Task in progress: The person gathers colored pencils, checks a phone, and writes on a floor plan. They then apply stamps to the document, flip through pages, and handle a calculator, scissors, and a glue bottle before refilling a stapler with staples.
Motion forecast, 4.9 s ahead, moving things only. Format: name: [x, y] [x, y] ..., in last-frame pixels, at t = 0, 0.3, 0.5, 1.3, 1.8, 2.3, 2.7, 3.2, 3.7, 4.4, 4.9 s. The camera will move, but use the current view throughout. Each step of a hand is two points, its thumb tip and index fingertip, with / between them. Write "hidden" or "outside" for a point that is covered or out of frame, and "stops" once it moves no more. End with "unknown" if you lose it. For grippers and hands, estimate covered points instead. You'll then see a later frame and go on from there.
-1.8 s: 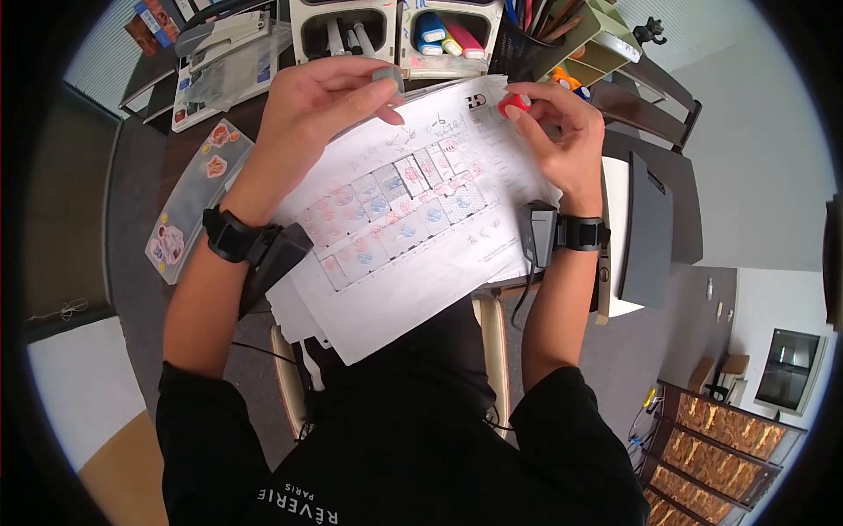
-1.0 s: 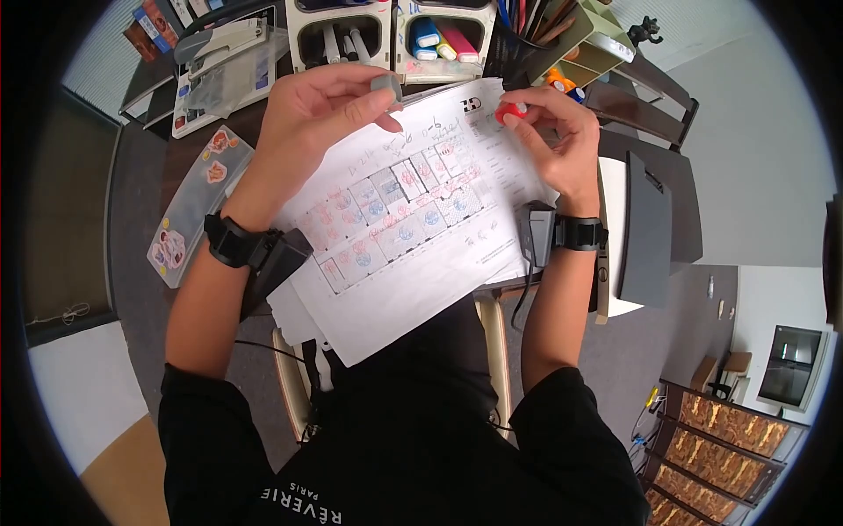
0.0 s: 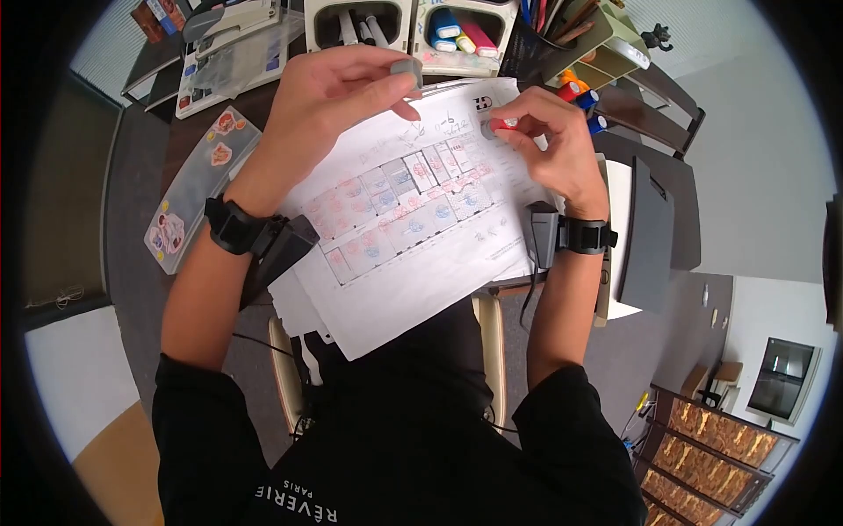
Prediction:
red and gray stamp: [497, 126] [533, 110] [535, 113] [519, 118] [509, 121] [536, 103] [524, 103] [522, 107] [524, 131] [509, 133] [517, 127]
right hand: [503, 132]/[498, 117] [528, 119]/[530, 102] [535, 114]/[541, 101] [521, 116]/[532, 105] [507, 124]/[522, 114] [540, 99]/[550, 93] [529, 104]/[539, 94] [523, 107]/[531, 93] [511, 133]/[531, 133] [501, 137]/[521, 133] [508, 131]/[528, 130]

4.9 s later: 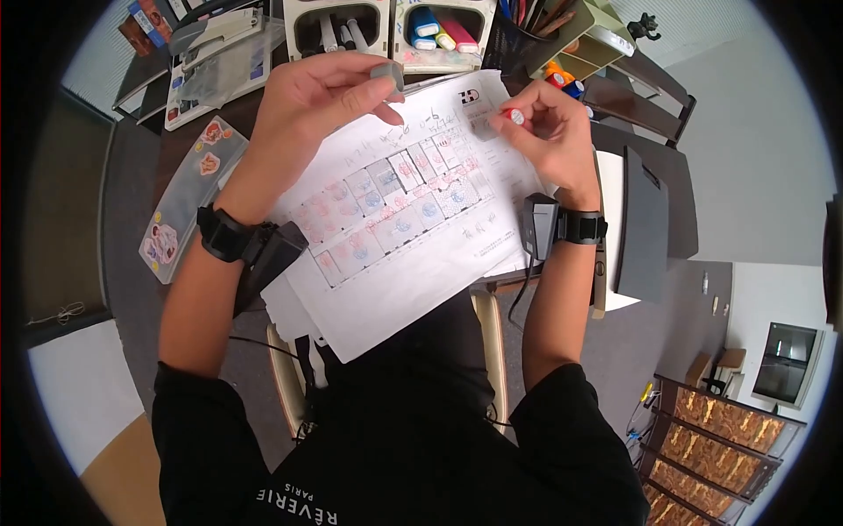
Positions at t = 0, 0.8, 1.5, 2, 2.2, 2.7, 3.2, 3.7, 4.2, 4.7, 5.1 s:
red and gray stamp: [501, 121] [513, 122] [507, 124] [515, 132] [510, 136] [499, 139] [557, 107] [543, 132] [531, 136] [517, 134] [569, 141]
gray stamp cap: [386, 76] [384, 73] [385, 73] [383, 74] [384, 75] [385, 73] [379, 71] [375, 65] stops
left hand: [377, 88]/[394, 68] [374, 85]/[392, 64] [377, 85]/[391, 65] [375, 85]/[392, 64] [376, 87]/[394, 66] [377, 86]/[391, 65] [368, 79]/[385, 64] [363, 73]/[383, 58] [360, 71]/[382, 57] stops
right hand: [492, 125]/[512, 123] [506, 118]/[525, 120] [497, 128]/[518, 126] [507, 129]/[526, 129] [503, 137]/[522, 135] [491, 143]/[511, 141] [550, 102]/[565, 104] [534, 139]/[540, 125] [523, 145]/[528, 134] [510, 145]/[516, 130] [571, 142]/[575, 127]

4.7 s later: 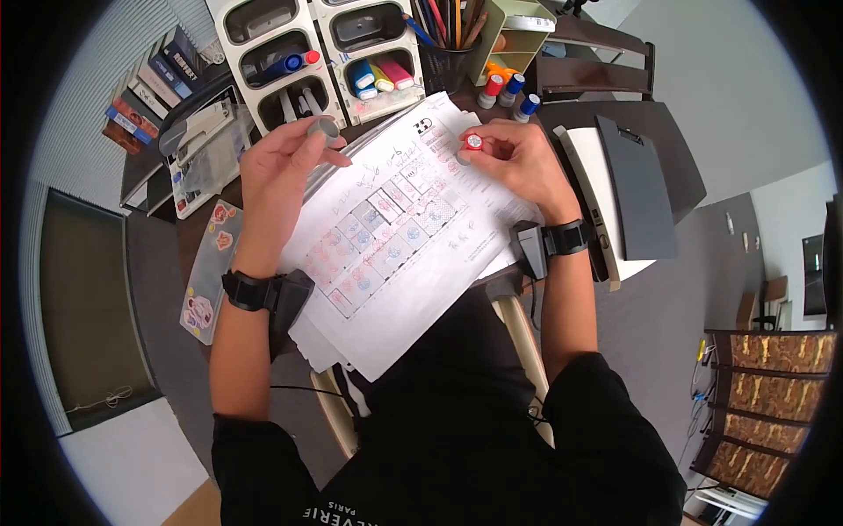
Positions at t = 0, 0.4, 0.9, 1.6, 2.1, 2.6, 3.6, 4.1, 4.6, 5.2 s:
red and gray stamp: [469, 145] [510, 136] [495, 149] [471, 165] [465, 167] [472, 163] [482, 157] [477, 159] [504, 162] [479, 175]
right hand: [465, 157]/[467, 141] [511, 136]/[512, 121] [496, 151]/[497, 130] [474, 171]/[471, 147] [469, 175]/[462, 150] [474, 171]/[471, 148] [484, 164]/[484, 140] [479, 169]/[479, 142] [502, 169]/[508, 139] [480, 184]/[482, 154]

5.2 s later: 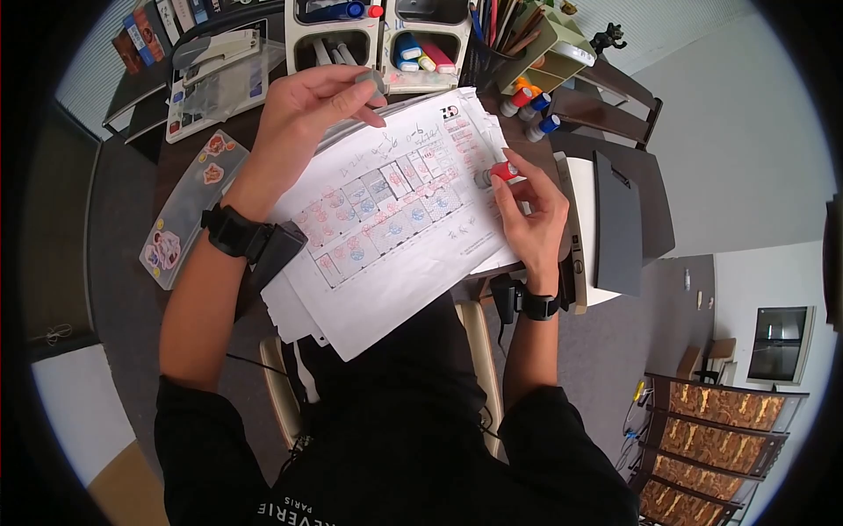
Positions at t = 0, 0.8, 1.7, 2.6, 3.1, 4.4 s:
red and gray stamp: [497, 174] [531, 168] [504, 170] [507, 184] [498, 186] [514, 182]
right hand: [495, 182]/[504, 155] [528, 173]/[545, 148] [504, 180]/[512, 150] [506, 192]/[517, 162] [500, 194]/[507, 166] [513, 188]/[523, 162]

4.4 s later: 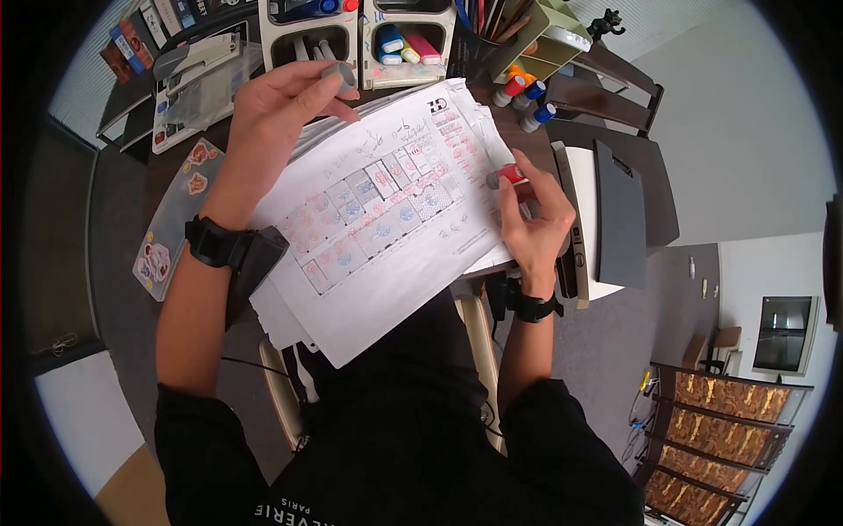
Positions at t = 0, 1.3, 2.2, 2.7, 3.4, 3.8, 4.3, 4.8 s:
red and gray stamp: [507, 176] [498, 191] [518, 187] [512, 187] [513, 203] [505, 203] [533, 198] [518, 200]
right hand: [506, 183]/[516, 155] [499, 199]/[506, 171] [519, 193]/[531, 165] [515, 193]/[525, 166] [515, 208]/[524, 183] [509, 210]/[513, 183] [533, 203]/[547, 179] [518, 206]/[525, 180]

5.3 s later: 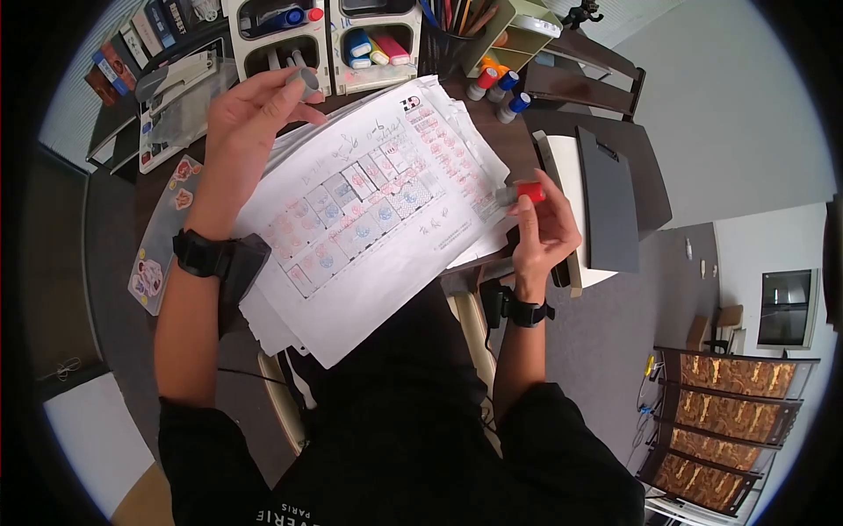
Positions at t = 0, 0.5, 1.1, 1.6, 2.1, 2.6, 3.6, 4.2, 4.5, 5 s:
red and gray stamp: [520, 195] [489, 204] [530, 192] [512, 201] [502, 201] [541, 189] [462, 207] [448, 210] [467, 206] [483, 204]
right hand: [525, 197]/[540, 173] [494, 208]/[496, 187] [531, 194]/[549, 169] [517, 204]/[528, 181] [504, 209]/[511, 184] [543, 194]/[564, 168] [462, 209]/[477, 197] [450, 215]/[460, 200] [467, 210]/[487, 194] [481, 210]/[504, 190]

